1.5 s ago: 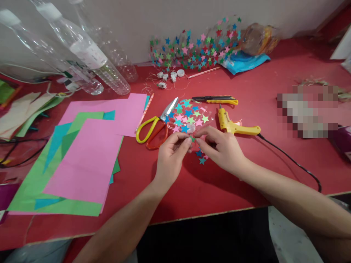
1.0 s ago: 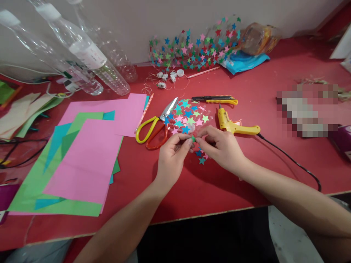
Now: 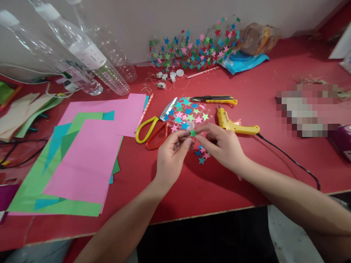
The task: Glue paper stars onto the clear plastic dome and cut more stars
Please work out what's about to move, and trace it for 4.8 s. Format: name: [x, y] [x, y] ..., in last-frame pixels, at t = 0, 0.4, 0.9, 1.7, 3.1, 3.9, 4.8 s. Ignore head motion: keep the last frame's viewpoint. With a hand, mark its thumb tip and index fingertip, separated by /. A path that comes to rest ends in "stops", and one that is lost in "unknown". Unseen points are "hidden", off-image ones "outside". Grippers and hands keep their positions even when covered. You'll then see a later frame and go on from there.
green paper star: [192, 134] [192, 130] [188, 133] [186, 134] [177, 136] stops
left hand: [191, 139]/[191, 134] [189, 139]/[190, 130] [187, 138]/[186, 133] [182, 139]/[183, 131] [153, 121]/[152, 129] [177, 143]/[183, 153] [194, 150]/[196, 159]
right hand: [197, 136]/[195, 134] [202, 137]/[194, 130] [204, 132]/[204, 129] [276, 92]/[260, 120] [208, 152]/[213, 155] [205, 151]/[204, 154] [202, 156]/[199, 154]

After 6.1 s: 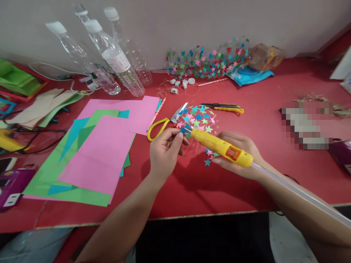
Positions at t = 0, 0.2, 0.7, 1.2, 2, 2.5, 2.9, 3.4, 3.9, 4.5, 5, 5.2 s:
yellow hot glue gun: [220, 147] [220, 147] [219, 147] [219, 147] [219, 147] [220, 149] [219, 149] [219, 148] [220, 148] [235, 130] [238, 126] [238, 126]
blue paper star: [184, 131] [185, 130] [185, 129] [185, 129] [185, 129] [185, 129] [185, 129] [185, 129] [187, 128] [209, 154] stops
left hand: [181, 134]/[185, 137] [182, 134]/[185, 139] [182, 135]/[186, 141] [182, 135]/[185, 141] [181, 135]/[185, 141] [182, 134]/[185, 141] [181, 135]/[185, 141] [181, 134]/[185, 140] [185, 140]/[189, 140] [205, 155]/[206, 162] stops
right hand: [211, 157]/[219, 155] [210, 157]/[219, 157] [210, 157]/[221, 158] [209, 156]/[220, 158] [209, 156]/[222, 159] [208, 157]/[223, 160] [208, 156]/[223, 160] [208, 156]/[225, 160] [211, 154]/[227, 159] [248, 135]/[241, 131] [223, 143]/[220, 143] [213, 153]/[211, 155]

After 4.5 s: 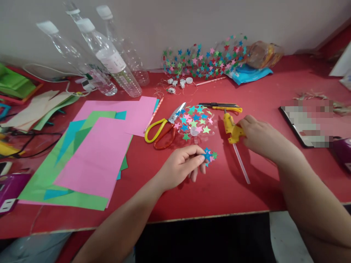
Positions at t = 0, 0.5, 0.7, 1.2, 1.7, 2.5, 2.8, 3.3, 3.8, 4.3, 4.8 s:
green paper star: [186, 137] [186, 137] [186, 137] [186, 137] [186, 137] [185, 135] [185, 136] [183, 136] [182, 133] [181, 130] [181, 129]
blue paper star: [207, 156] [205, 154] [205, 154] [210, 139] [208, 141] [206, 141] [205, 142] [204, 142] [199, 141] [197, 141] [196, 141]
left hand: [203, 156]/[204, 164] [202, 156]/[202, 163] [203, 156]/[203, 164] [201, 153]/[203, 139] [204, 149]/[206, 143] [203, 147]/[206, 145] [203, 147]/[205, 147] [203, 145]/[203, 148] [196, 142]/[197, 144] [194, 142]/[194, 144] [193, 140]/[193, 143]
right hand: [247, 134]/[240, 131] [221, 144]/[218, 144] [211, 154]/[209, 156] [215, 142]/[216, 145] [216, 142]/[216, 147] [211, 142]/[210, 146] [209, 143]/[207, 143] [207, 144]/[205, 143] [220, 134]/[214, 131] stops

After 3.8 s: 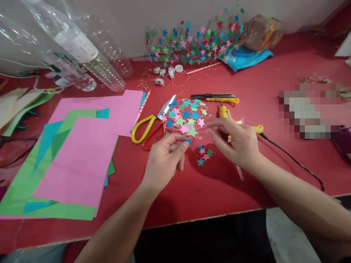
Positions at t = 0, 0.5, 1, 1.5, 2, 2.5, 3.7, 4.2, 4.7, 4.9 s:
green paper star: [169, 133] [167, 129] [167, 128] [167, 128] [166, 127] [165, 127] [164, 123] stops
blue paper star: [189, 142] [186, 142] [186, 141] [184, 140] [183, 141] [183, 143] [175, 142] stops
left hand: [188, 142]/[188, 143] [184, 141]/[185, 144] [184, 140]/[184, 143] [181, 139]/[182, 144] [181, 140]/[182, 145] [180, 140]/[183, 140] [181, 143]/[176, 137] [166, 144]/[169, 143] [189, 157]/[189, 162] [198, 164]/[196, 163]
right hand: [214, 131]/[208, 128] [215, 129]/[209, 128] [215, 128]/[209, 127] [218, 126]/[212, 124] [220, 121]/[215, 118] [213, 125]/[211, 123] [226, 125]/[220, 123] [207, 159]/[208, 162] [202, 162]/[203, 166] [203, 162]/[202, 165]

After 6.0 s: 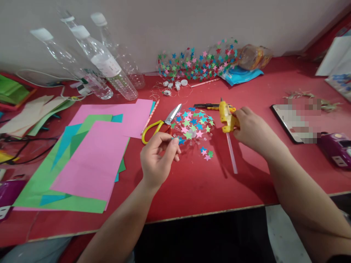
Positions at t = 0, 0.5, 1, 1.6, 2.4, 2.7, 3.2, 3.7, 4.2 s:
yellow hot glue gun: [229, 119] [218, 147] [213, 146] [214, 146] [232, 124] [231, 123] [230, 127] stops
teal paper star: [176, 137] [174, 132] [175, 134] [176, 133] [177, 135] [178, 137] [197, 151] [202, 149] [202, 145]
left hand: [176, 139]/[175, 146] [172, 135]/[173, 139] [174, 136]/[175, 141] [173, 137]/[175, 141] [173, 138]/[176, 139] [175, 140]/[177, 143] [195, 151]/[194, 159] [196, 152]/[197, 158] [195, 150]/[197, 144]
right hand: [236, 127]/[231, 121] [205, 160]/[211, 156] [203, 158]/[209, 158] [202, 156]/[209, 158] [218, 133]/[222, 131] [238, 128]/[232, 123] [213, 146]/[208, 144] [210, 149]/[208, 153] [210, 145]/[210, 150]

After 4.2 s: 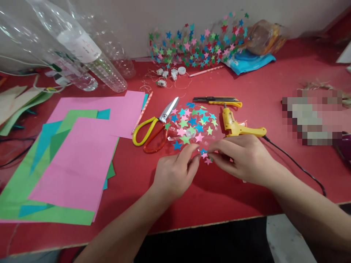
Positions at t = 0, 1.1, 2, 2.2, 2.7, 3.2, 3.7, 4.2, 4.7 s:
blue paper star: [177, 146] [177, 146] [175, 146] [174, 144] [171, 139] [171, 139] [171, 136] [168, 130] hidden
teal paper star: [203, 151] [201, 150] [197, 150] [197, 149] [193, 146] [194, 146] [190, 141] [180, 143] hidden
left hand: [195, 155]/[197, 147] [195, 157]/[199, 153] [195, 155]/[198, 155] [194, 153]/[196, 154] [192, 149]/[193, 151] [192, 146]/[193, 151] [187, 144]/[188, 139] [171, 143]/[170, 135] [128, 122]/[138, 146]
right hand: [214, 152]/[214, 157] [209, 153]/[207, 159] [203, 151]/[203, 151] [204, 151]/[202, 149] [210, 146]/[207, 146] [214, 142]/[210, 142] [215, 140]/[211, 141] [220, 138]/[214, 140] [218, 137]/[213, 136]

